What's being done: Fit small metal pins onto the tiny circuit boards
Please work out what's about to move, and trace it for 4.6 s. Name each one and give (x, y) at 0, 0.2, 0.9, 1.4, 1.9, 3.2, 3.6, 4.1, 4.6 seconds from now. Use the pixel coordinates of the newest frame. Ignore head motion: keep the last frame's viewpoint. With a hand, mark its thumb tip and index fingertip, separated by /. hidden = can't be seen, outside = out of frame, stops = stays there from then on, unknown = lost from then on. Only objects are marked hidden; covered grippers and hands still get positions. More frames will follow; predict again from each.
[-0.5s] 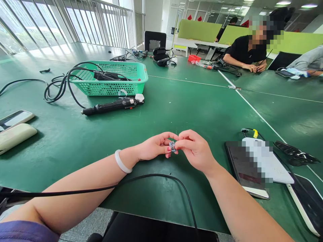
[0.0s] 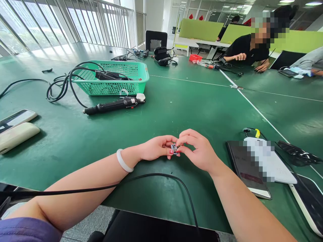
tiny circuit board: (174, 149) (173, 144) (169, 138) (168, 136) (169, 137) (170, 137) (171, 138) (176, 129) (169, 134)
small silver metal pin: hidden (181, 146) (182, 139) (173, 146) (181, 139) hidden hidden hidden hidden
left hand: (180, 154)/(180, 148) (177, 147)/(178, 143) (174, 142)/(173, 136) (172, 140)/(172, 134) (171, 140)/(172, 136) (172, 141)/(172, 136) (174, 142)/(172, 136) (175, 144)/(171, 126) (168, 131)/(173, 128)
right hand: (180, 145)/(176, 148) (185, 140)/(179, 143) (187, 139)/(183, 142) (181, 144)/(176, 143) (186, 138)/(183, 142) (177, 139)/(175, 135) (176, 141)/(171, 137) (180, 132)/(177, 128) (170, 136)/(167, 134)

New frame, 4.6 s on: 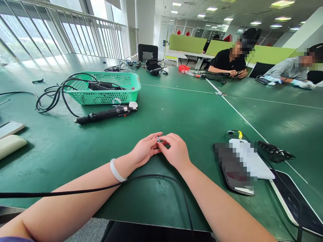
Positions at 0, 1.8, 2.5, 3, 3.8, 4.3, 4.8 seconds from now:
tiny circuit board: hidden hidden (152, 135) (158, 140) (163, 144) (164, 144) (160, 140)
right hand: (160, 142)/(158, 140) (171, 141)/(167, 140) (168, 150)/(164, 146) (167, 143)/(167, 143) (164, 144)/(166, 145) (165, 144)/(167, 146) (173, 137)/(171, 140)

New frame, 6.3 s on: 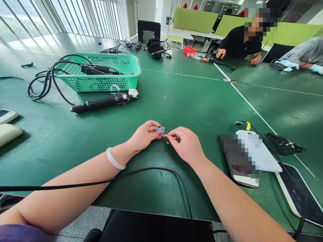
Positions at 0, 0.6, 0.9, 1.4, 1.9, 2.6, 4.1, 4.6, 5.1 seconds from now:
left hand: (162, 133)/(160, 128) (165, 141)/(162, 134) (162, 134)/(160, 130) (163, 138)/(161, 132) (163, 138)/(161, 132) (164, 138)/(161, 132) (165, 140)/(163, 134) (163, 134)/(161, 130) (163, 134)/(160, 129)
right hand: (168, 136)/(167, 140) (167, 135)/(163, 138) (176, 135)/(171, 135) (176, 134)/(173, 139) (169, 141)/(168, 145) (172, 132)/(169, 131) (168, 135)/(163, 136) (170, 136)/(165, 136) (167, 144)/(167, 147)

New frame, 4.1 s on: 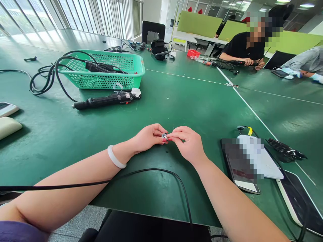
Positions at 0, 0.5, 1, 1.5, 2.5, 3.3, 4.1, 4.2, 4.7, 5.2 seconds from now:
tiny circuit board: (165, 136) (163, 133) (164, 132) (165, 134) (164, 136) (164, 134) (161, 131) (161, 130) (165, 136) (167, 154)
small black pin: (167, 151) (167, 151) (167, 145) (168, 138) hidden hidden hidden hidden hidden hidden
left hand: (168, 141)/(165, 135) (166, 134)/(163, 131) (166, 134)/(163, 129) (168, 139)/(163, 133) (168, 141)/(162, 133) (168, 138)/(162, 133) (163, 133)/(162, 129) (162, 133)/(162, 129) (169, 139)/(167, 134) (170, 156)/(170, 155)
right hand: (171, 136)/(166, 137) (173, 137)/(168, 137) (169, 145)/(169, 148) (172, 138)/(170, 143) (171, 138)/(170, 142) (170, 137)/(168, 140) (180, 134)/(176, 134) (177, 137)/(175, 136) (177, 135)/(174, 139) (173, 145)/(170, 152)

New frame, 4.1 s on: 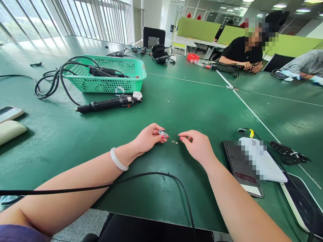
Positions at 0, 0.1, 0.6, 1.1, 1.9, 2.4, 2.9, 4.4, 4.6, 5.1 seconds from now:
tiny circuit board: (163, 134) (162, 133) (167, 138) (169, 156) (167, 136) stops
left hand: (164, 136)/(164, 132) (163, 135)/(163, 131) (171, 142)/(168, 137) (172, 159)/(172, 158) (173, 139)/(168, 135) (174, 140)/(168, 135) (171, 135)/(168, 134) (171, 137)/(167, 134) stops
right hand: (182, 137)/(178, 137) (178, 140)/(177, 139) (178, 138)/(176, 141) (176, 148)/(172, 155) (173, 142)/(171, 137) (174, 139)/(172, 136) (175, 138)/(170, 136) (174, 138)/(170, 135) (174, 137)/(170, 135) (173, 137)/(170, 133)

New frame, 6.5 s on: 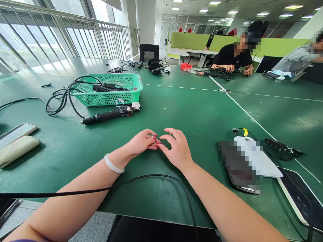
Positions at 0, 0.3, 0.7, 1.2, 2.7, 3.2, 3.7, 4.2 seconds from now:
tiny circuit board: (153, 137) (121, 131) (115, 140) hidden hidden hidden hidden hidden
left hand: (156, 138)/(156, 136) (123, 134)/(124, 132) (114, 140)/(117, 140) (114, 135)/(114, 133) (164, 142)/(168, 139) (166, 143)/(168, 138) (167, 143)/(170, 135) (168, 144)/(170, 138)
right hand: (161, 143)/(161, 140) (167, 142)/(166, 137) (167, 142)/(166, 136) (170, 141)/(167, 135) (169, 138)/(169, 137) (166, 140)/(168, 141) (166, 139)/(169, 140) (165, 141)/(168, 143)

